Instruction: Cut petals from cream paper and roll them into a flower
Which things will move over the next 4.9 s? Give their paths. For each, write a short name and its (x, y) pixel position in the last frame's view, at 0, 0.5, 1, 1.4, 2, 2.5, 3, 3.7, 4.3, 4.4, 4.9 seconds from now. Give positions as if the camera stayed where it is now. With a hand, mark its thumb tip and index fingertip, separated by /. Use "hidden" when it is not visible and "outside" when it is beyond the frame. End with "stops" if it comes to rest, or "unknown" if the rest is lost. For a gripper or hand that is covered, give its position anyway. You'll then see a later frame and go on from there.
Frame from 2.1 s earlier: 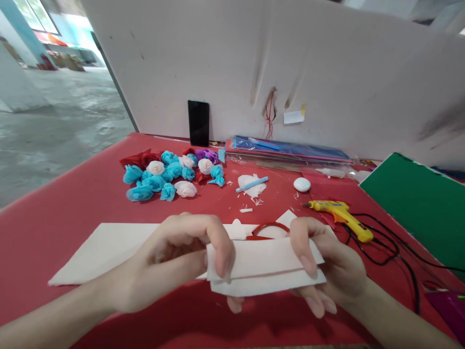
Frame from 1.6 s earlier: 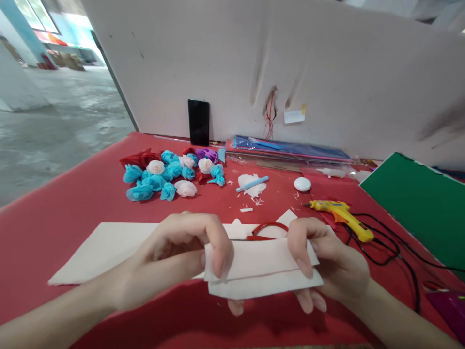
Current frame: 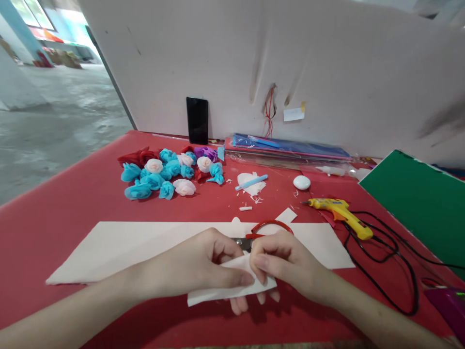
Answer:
folded cream paper piece: (232, 281) (230, 272) (235, 266) (240, 268) (229, 299) (257, 259) (269, 226) (233, 279) (246, 265) (244, 264) (239, 274)
left hand: (256, 280)/(259, 294) (255, 268)/(257, 290) (262, 251)/(259, 288) (263, 256)/(268, 284) (264, 278)/(266, 317) (258, 272)/(261, 313) (238, 263)/(229, 322) (261, 266)/(258, 281) (261, 262)/(256, 289) (257, 261)/(256, 287) (260, 276)/(257, 285)
right hand: (251, 261)/(263, 285) (248, 278)/(246, 250) (244, 249)/(247, 249) (258, 225)/(260, 256) (236, 263)/(251, 266) (261, 227)/(275, 236) (283, 200)/(292, 216) (239, 252)/(251, 254) (249, 234)/(257, 243) (256, 221)/(258, 238) (246, 254)/(253, 264)

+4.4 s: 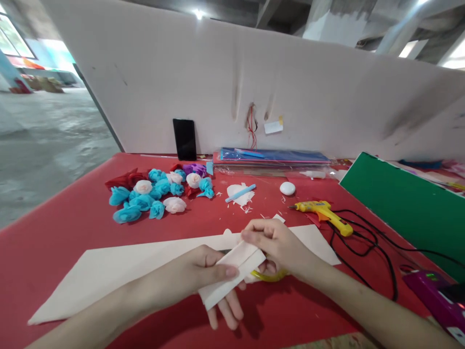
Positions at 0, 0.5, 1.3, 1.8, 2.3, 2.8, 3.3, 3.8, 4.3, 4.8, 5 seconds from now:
folded cream paper piece: (232, 271) (229, 281) (228, 286) (227, 294) (232, 273) (233, 248) (235, 261) (235, 267) (235, 251) stops
left hand: (243, 267)/(245, 292) (247, 281)/(246, 290) (249, 278)/(251, 306) (243, 284)/(239, 309) (239, 272)/(240, 269) (228, 237)/(235, 236) (207, 254)/(227, 256) (205, 254)/(227, 278) (218, 248)/(231, 227) (212, 235)/(231, 218) (209, 236)/(227, 220)
right hand: (241, 230)/(245, 245) (234, 262)/(242, 270) (231, 283)/(238, 272) (239, 299)/(237, 277) (236, 260)/(234, 257) (247, 232)/(247, 232) (264, 238)/(262, 240) (269, 247)/(270, 257) (257, 234)/(252, 230) (260, 229)/(252, 225) (262, 225)/(254, 225)

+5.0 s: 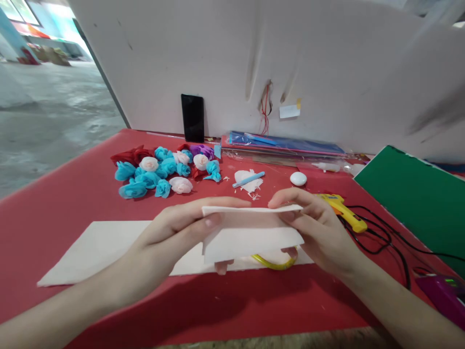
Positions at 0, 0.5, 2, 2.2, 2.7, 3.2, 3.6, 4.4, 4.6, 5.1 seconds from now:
folded cream paper piece: (251, 234) (254, 242) (258, 257) (258, 256) (254, 255) (266, 232) (251, 249) (243, 247) (241, 248) (245, 229)
left hand: (221, 218)/(242, 202) (206, 231)/(235, 242) (218, 238)/(255, 269) (209, 244)/(248, 281) (207, 245)/(241, 295) (193, 224)/(202, 257) (240, 227)/(244, 242) (245, 235)/(252, 263) (244, 230)/(253, 263) (237, 220)/(240, 199)
right hand: (282, 212)/(274, 210) (284, 226)/(289, 227) (291, 227)/(303, 247) (291, 227)/(309, 251) (296, 218)/(308, 244) (296, 209)/(322, 237) (275, 224)/(298, 249) (269, 264)/(250, 219) (266, 242)/(251, 231) (259, 240)/(258, 249)

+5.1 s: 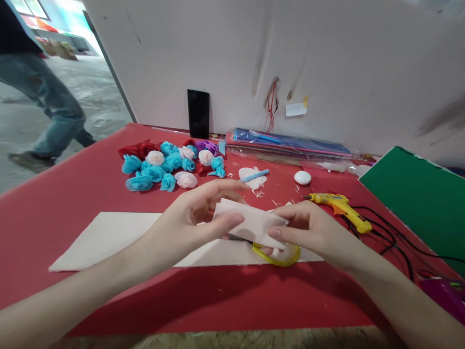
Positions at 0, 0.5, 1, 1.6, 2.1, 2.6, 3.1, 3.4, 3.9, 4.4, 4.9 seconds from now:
folded cream paper piece: (251, 223) (254, 234) (255, 222) (253, 217) (253, 218) (248, 240) (252, 257) (253, 251) (253, 252) (258, 244) (259, 244)
left hand: (245, 214)/(247, 194) (246, 228)/(242, 222) (255, 242)/(260, 228) (249, 223)/(245, 235) (240, 212)/(241, 230) (256, 234)/(257, 196) (256, 232)/(272, 218) (247, 225)/(267, 214) (250, 225)/(270, 221) (248, 226)/(271, 211) (242, 223)/(267, 209)
right hand: (265, 234)/(264, 244) (264, 235)/(266, 251) (271, 218)/(268, 247) (261, 235)/(254, 241) (268, 224)/(259, 248) (260, 237)/(258, 260) (253, 243)/(254, 272) (258, 237)/(257, 265) (261, 233)/(237, 239) (270, 226)/(242, 225) (280, 224)/(266, 215)

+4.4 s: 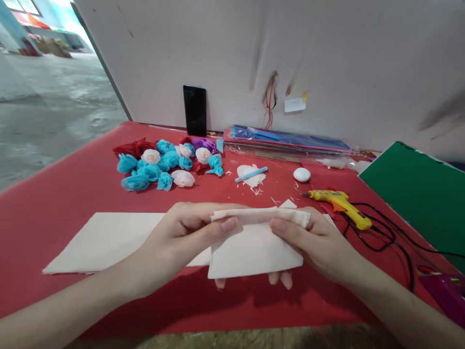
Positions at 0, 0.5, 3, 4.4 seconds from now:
folded cream paper piece: (256, 243) (256, 243) (245, 256) (252, 258)
left hand: (245, 225)/(269, 209) (238, 222)/(265, 207) (250, 235)/(244, 258) (248, 241)/(238, 261)
right hand: (268, 225)/(239, 223) (279, 223)/(264, 214) (261, 243)/(280, 267) (261, 234)/(282, 253)

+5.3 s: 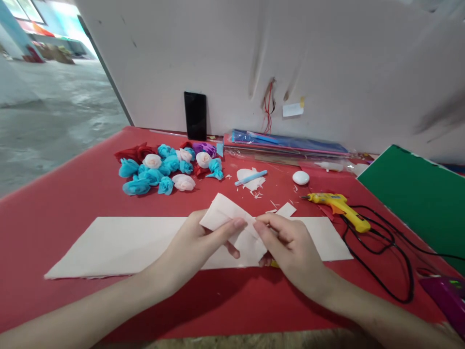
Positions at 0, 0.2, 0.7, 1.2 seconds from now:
folded cream paper piece: (235, 229) (238, 238) (234, 230) (223, 216)
left hand: (249, 221)/(246, 245) (249, 226)/(243, 245) (248, 230)/(247, 252) (239, 215)/(230, 249)
right hand: (253, 225)/(252, 241) (246, 231)/(248, 248) (258, 215)/(263, 245) (275, 255)/(255, 242)

